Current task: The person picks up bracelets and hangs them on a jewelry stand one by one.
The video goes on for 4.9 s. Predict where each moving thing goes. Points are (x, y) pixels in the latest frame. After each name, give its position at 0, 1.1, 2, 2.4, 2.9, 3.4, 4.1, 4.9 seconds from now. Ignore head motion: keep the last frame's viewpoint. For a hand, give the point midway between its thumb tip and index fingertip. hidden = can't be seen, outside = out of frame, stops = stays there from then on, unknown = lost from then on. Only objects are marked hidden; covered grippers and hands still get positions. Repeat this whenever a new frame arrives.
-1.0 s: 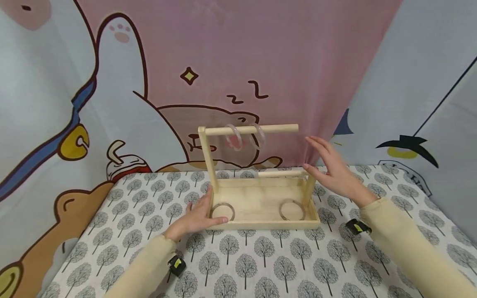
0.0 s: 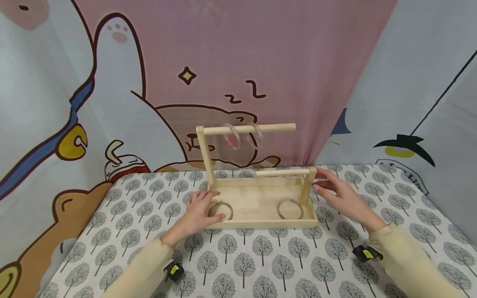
translucent pale pink bangle: (221, 212) (221, 212) (221, 212) (221, 212) (228, 206) (234, 200) stops
left hand: (227, 205) (232, 205) (234, 204) (235, 205) (242, 206) (245, 202) (244, 201) (245, 197)
right hand: (318, 178) (309, 201) stops

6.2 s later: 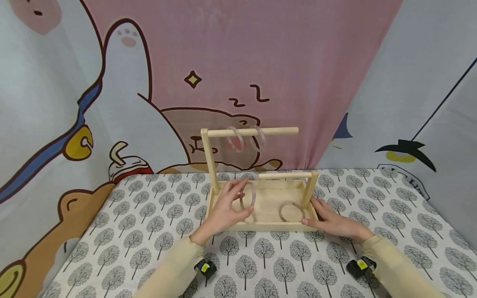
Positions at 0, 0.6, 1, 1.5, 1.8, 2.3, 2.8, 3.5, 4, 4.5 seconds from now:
translucent pale pink bangle: (247, 195) (258, 184) (270, 179) (280, 179) (283, 180) (291, 182) (295, 182) stops
left hand: (256, 193) (265, 180) (276, 178) (287, 177) (289, 180) (297, 181) (301, 180) (282, 174) (266, 179) (274, 193)

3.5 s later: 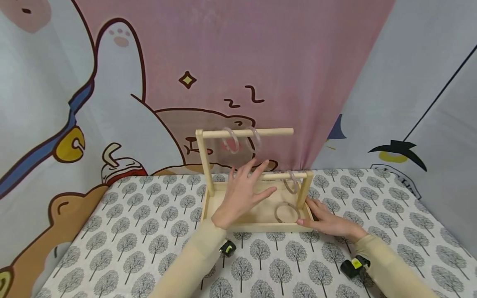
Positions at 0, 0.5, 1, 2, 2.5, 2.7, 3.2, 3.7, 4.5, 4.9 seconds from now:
translucent pale pink bangle: (287, 214) (287, 214) (287, 214) (286, 213) (282, 212) (276, 212) (259, 211) (256, 210) (251, 210) (242, 210)
left hand: (277, 175) (262, 179) (270, 193) (287, 214) (282, 217) (275, 216) (255, 212) (261, 211) (258, 208) (249, 209)

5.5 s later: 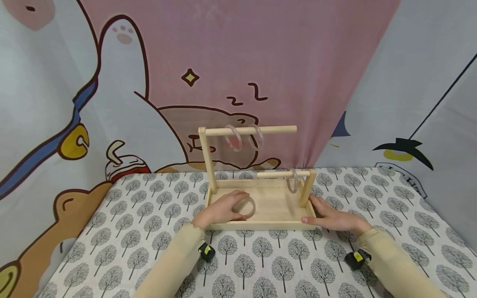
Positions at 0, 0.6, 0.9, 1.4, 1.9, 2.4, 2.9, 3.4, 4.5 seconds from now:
translucent pale pink bangle: (244, 207) (243, 201) (242, 195) (244, 190) (250, 183) (258, 180) (266, 180) (272, 179) (277, 180)
left hand: (253, 207) (251, 198) (251, 194) (253, 188) (258, 182) (266, 179) (274, 179) (279, 179) (284, 179)

